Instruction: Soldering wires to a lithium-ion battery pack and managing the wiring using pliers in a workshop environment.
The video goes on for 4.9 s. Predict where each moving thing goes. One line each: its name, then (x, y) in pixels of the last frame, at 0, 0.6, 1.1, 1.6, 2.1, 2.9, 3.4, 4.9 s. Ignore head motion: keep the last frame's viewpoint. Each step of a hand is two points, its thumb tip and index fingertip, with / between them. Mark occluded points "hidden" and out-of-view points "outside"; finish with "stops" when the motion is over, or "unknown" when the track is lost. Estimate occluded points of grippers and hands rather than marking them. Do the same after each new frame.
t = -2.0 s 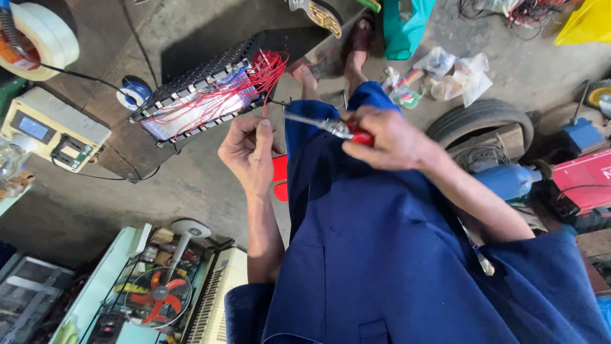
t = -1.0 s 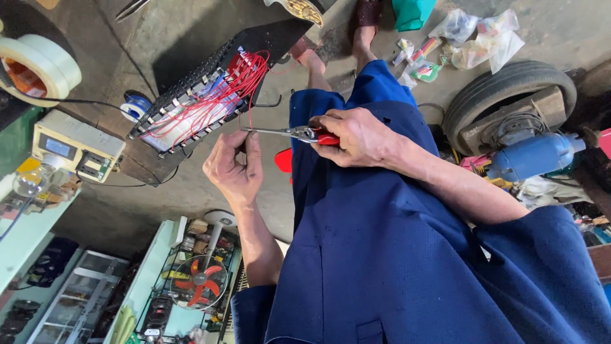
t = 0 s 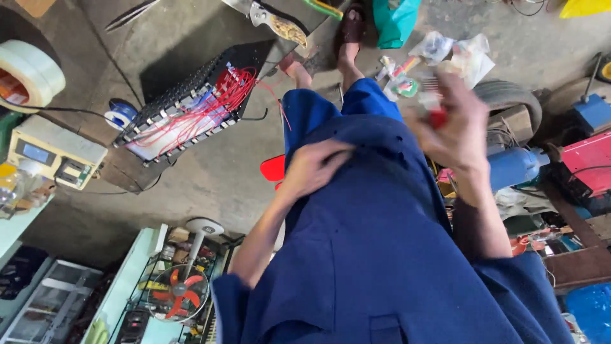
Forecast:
red-handled scissors: (432, 101) (354, 58) (282, 19) stops
thin red battery wire: (277, 99) (265, 92) (280, 84) (274, 89) (267, 100) (274, 102) stops
left hand: (350, 153)/(356, 146) (286, 112)/(288, 95) (297, 109)/(298, 98) (297, 114)/(298, 103) (293, 117)/(294, 115) (302, 122)/(305, 118) (304, 114)/(308, 110) (288, 120)/(290, 116)

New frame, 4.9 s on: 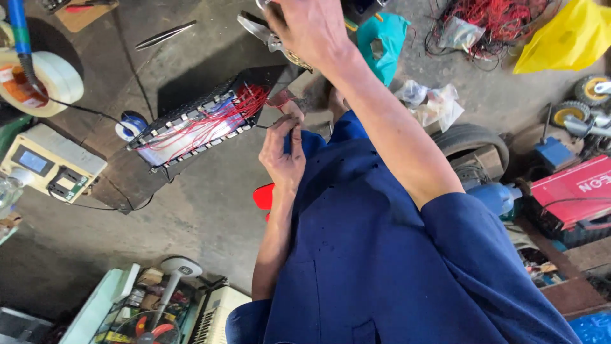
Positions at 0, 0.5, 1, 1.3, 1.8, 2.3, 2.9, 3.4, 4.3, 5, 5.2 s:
metal wire stripper with orange-red handles: hidden hidden (307, 45) (385, 97) (353, 180) (333, 117) (331, 117) (328, 119) (328, 117) (362, 82) (271, 10)
thin red battery wire: (284, 107) (274, 109) (273, 108) (285, 97) (286, 99) (292, 96) (291, 94) (292, 95) (289, 94) (278, 101) (276, 108)
left hand: (294, 125)/(296, 121) (294, 128)/(295, 121) (294, 124)/(294, 120) (299, 108)/(303, 105) (312, 107)/(314, 105) (312, 105)/(313, 102) (310, 108)/(310, 108) (310, 108)/(310, 109) (309, 105)/(311, 105) (303, 111)/(305, 109) (302, 120)/(304, 116)

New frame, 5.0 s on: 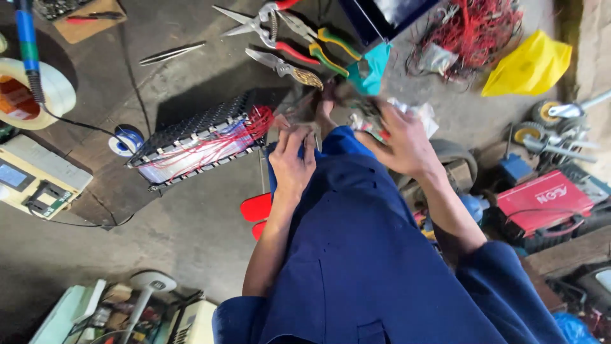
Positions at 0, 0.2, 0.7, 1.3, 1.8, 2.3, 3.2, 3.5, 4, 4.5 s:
metal wire stripper with orange-red handles: (364, 108) (285, 39) hidden hidden hidden hidden hidden hidden hidden hidden
thin red battery wire: (284, 121) (281, 128) (285, 123) (287, 124) (289, 123) (284, 127) (280, 133) (272, 138) (251, 140) (254, 148)
left hand: (308, 132)/(311, 130) (306, 140)/(309, 137) (303, 149)/(310, 131) (311, 135)/(315, 135) (306, 136)/(310, 136) (303, 140)/(311, 141) (300, 144)/(305, 143) (279, 151)/(276, 147) (254, 142)/(251, 144) (255, 153)/(256, 152)
right hand: (358, 133)/(371, 104) (295, 67)/(304, 35) (321, 122)/(320, 116) (321, 135)/(324, 135) (321, 143)/(321, 126) (316, 142)/(320, 139) (312, 143)/(315, 141) (285, 139)/(279, 136) (257, 134)/(254, 136) (254, 140)/(256, 143)

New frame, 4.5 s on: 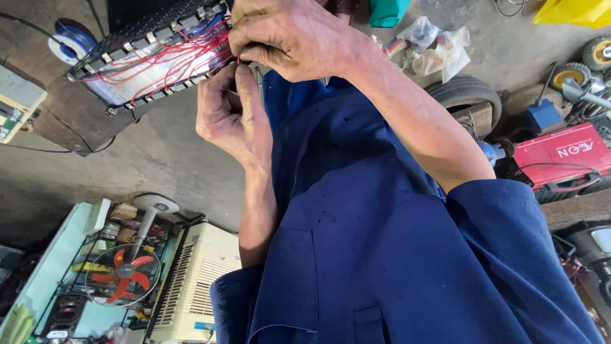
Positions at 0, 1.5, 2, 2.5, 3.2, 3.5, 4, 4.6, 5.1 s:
thin red battery wire: (237, 60) (231, 51) (229, 55) (228, 56) (227, 53) (223, 52) (225, 59) (225, 54) (221, 53)
left hand: (239, 68)/(240, 68) (228, 74)/(219, 65) (223, 75)/(229, 81) (234, 69)/(209, 66) (217, 63)/(220, 76) (229, 69)/(205, 59) (221, 76)/(224, 92) (230, 59)/(221, 58) (215, 69)/(223, 70)
right hand: (237, 48)/(241, 53) (255, 39)/(256, 27) (250, 42)/(252, 48) (245, 45)/(247, 54) (237, 43)/(237, 47) (232, 42)/(231, 44) (235, 49)/(231, 50) (228, 46)/(228, 45) (225, 42)/(227, 41)

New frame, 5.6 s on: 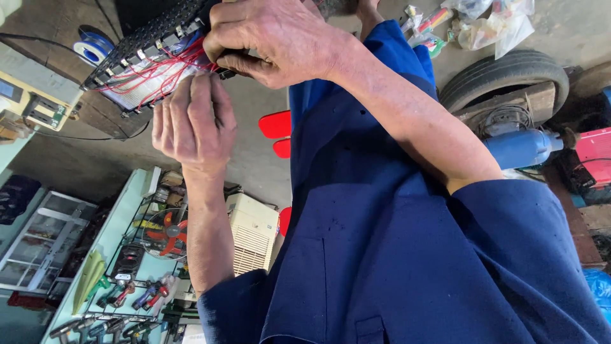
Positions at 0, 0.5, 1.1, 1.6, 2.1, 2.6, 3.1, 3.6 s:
left hand: (214, 78)/(200, 75) (196, 78)/(211, 92) (212, 77)/(203, 73) (210, 82)/(197, 82) (208, 76)/(202, 74) (200, 76)/(204, 85) (200, 75)/(200, 75) (188, 80)/(196, 106)

